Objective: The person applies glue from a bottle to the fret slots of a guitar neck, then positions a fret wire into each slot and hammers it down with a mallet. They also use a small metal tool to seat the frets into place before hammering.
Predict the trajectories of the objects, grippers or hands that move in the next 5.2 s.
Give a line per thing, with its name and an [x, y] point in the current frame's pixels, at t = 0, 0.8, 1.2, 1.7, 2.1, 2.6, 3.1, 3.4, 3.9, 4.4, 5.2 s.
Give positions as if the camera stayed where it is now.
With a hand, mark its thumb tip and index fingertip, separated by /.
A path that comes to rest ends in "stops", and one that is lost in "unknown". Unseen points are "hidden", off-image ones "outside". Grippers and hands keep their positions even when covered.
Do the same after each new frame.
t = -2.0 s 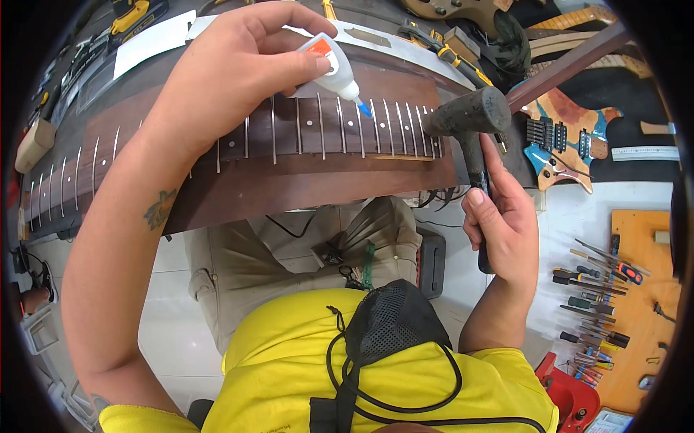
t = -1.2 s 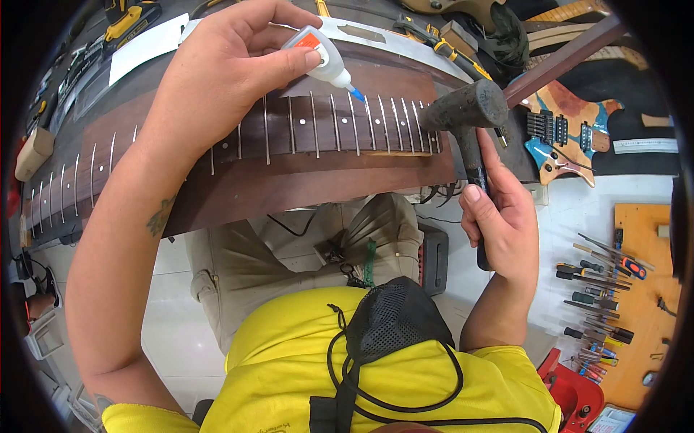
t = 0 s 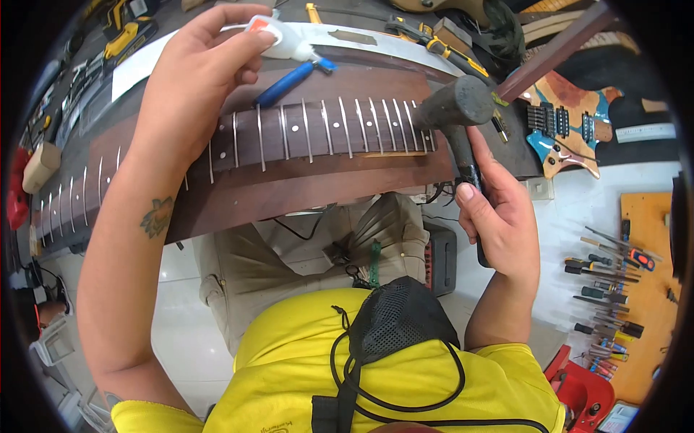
white glue bottle with blue nozzle: [284, 42] [348, 23] [358, 31] [357, 35] [375, 46] [388, 60] [388, 62] [381, 49] [371, 30] [359, 23] [226, 28]
black mallet with brass face: [459, 131] [480, 95] [480, 98] hidden hidden hidden [477, 98] [476, 96] [475, 94] stops
left hand: [273, 26]/[277, 12] [347, 5]/[351, 2] [356, 12]/[357, 8] [356, 14]/[356, 8] [373, 27]/[378, 20] [386, 41]/[392, 31] [383, 43]/[390, 34] [382, 36]/[384, 24] [370, 17]/[371, 11] outside outside
right hand: [461, 182]/[467, 129] [492, 110]/[476, 81] [493, 113]/[474, 85] unknown

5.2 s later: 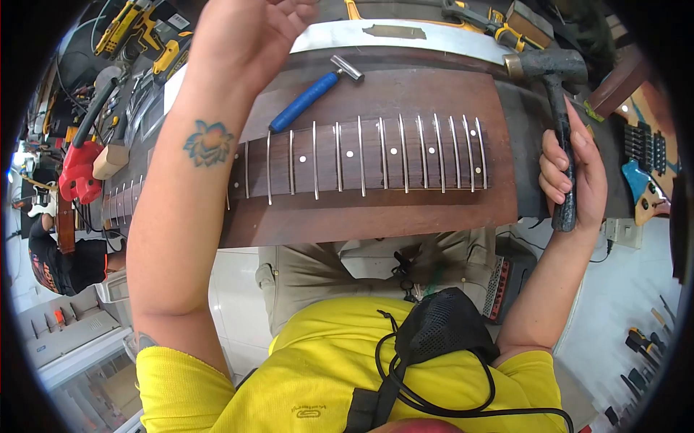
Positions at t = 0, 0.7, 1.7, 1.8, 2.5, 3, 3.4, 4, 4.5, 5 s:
white glue bottle with blue nozzle: [232, 51] [162, 93] [190, 103] stops
black mallet with brass face: [556, 100] [562, 101] [564, 105] [564, 104] [613, 112] [499, 205] [529, 216] [475, 219] [499, 285] [490, 299]
blue-handled metal fret setter: [311, 95] [311, 95] [290, 59] [280, 61] [292, 151] [326, 178] [328, 177] [326, 180] [326, 185] [328, 186]
left hand: outside [170, 96]/[162, 81] [275, 69]/[269, 68] [262, 73]/[258, 77] [279, 160]/[276, 136] [307, 171]/[307, 147] [307, 175]/[310, 147] [306, 175]/[310, 153] [305, 179]/[306, 162] [306, 178]/[310, 160]
right hand: [579, 130]/[554, 88] [582, 128]/[557, 88] [582, 127]/[560, 86] [581, 126]/[559, 85] [594, 221]/[619, 100] [476, 318]/[530, 180] [466, 333]/[550, 191] [457, 316]/[472, 203] [440, 340]/[451, 290] [435, 352]/[513, 256]

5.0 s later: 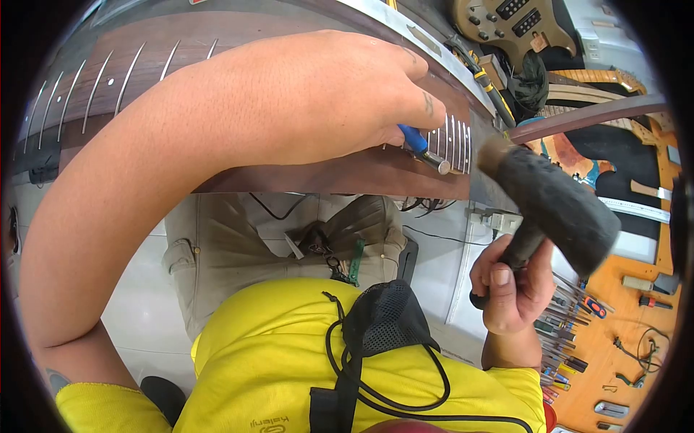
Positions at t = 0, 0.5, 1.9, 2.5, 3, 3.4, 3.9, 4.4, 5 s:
black mallet with brass face: [539, 220] [550, 221] [536, 180] [521, 150] [555, 105] [561, 98] [510, 95] [561, 94] [518, 86]
blue-handled metal fret setter: [414, 140] [411, 138] [414, 123] [414, 104] [417, 79] [419, 82] [419, 82] [417, 81] [418, 76]
left hand: [384, 125]/[402, 111] [379, 127]/[397, 114] [387, 117]/[404, 100] [393, 98]/[401, 76] [386, 75]/[397, 61] [402, 77]/[417, 61] [403, 82]/[416, 64] [398, 75]/[411, 58] [381, 82]/[399, 73]
right hand: [497, 268]/[547, 200] [501, 268]/[509, 234] [506, 238]/[537, 172] [514, 216]/[530, 150] [548, 159]/[558, 99] [557, 147]/[567, 93] [509, 156]/[512, 94] [548, 150]/[558, 94] [522, 138]/[524, 88]

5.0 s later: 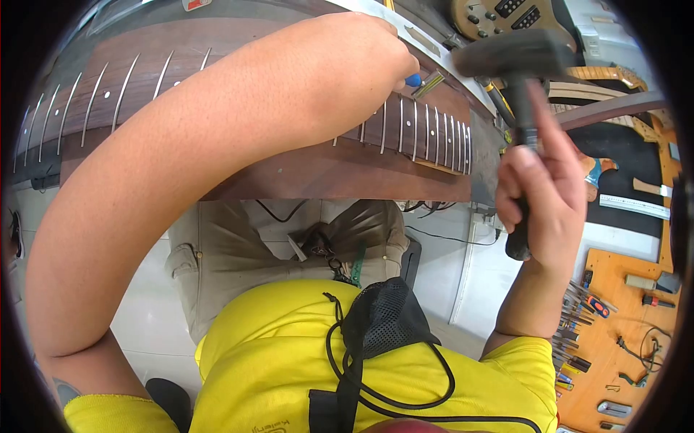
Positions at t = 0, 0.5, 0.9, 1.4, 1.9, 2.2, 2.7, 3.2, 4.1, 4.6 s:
black mallet with brass face: [517, 87] [537, 81] [527, 77] [515, 86] [526, 96] [554, 106] [533, 114] [530, 128] [511, 153] [507, 175]
blue-handled metal fret setter: [414, 80] [414, 81] [415, 81] [414, 84] [414, 87] [415, 90] [415, 95] [416, 103] [415, 120] [413, 133]
left hand: [377, 87]/[396, 77] [394, 79]/[409, 62] [392, 75]/[405, 56] [395, 78]/[410, 58] [396, 80]/[410, 64] [395, 86]/[407, 70] [398, 86]/[409, 71] [399, 93]/[416, 76] [386, 99]/[408, 89] [382, 107]/[415, 101]
right hand: [522, 141]/[524, 88] [539, 131]/[541, 80] [541, 130]/[531, 77] [524, 136]/[518, 83] [530, 158]/[534, 97] [546, 167]/[555, 107] [529, 179]/[540, 113] [513, 199]/[530, 129] [515, 222]/[539, 150] [492, 247]/[514, 179]

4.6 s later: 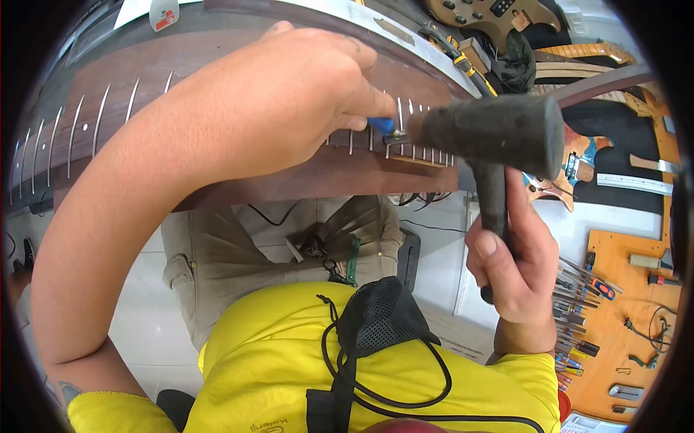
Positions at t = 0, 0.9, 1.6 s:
black mallet with brass face: [489, 159] [539, 160] [516, 94]
blue-handled metal fret setter: [382, 124] [382, 127] [380, 95]
left hand: [346, 102]/[381, 91] [346, 110]/[375, 103] [353, 87]/[372, 73]
right hand: [478, 237]/[498, 162] [499, 226]/[527, 153] [518, 163]/[525, 95]

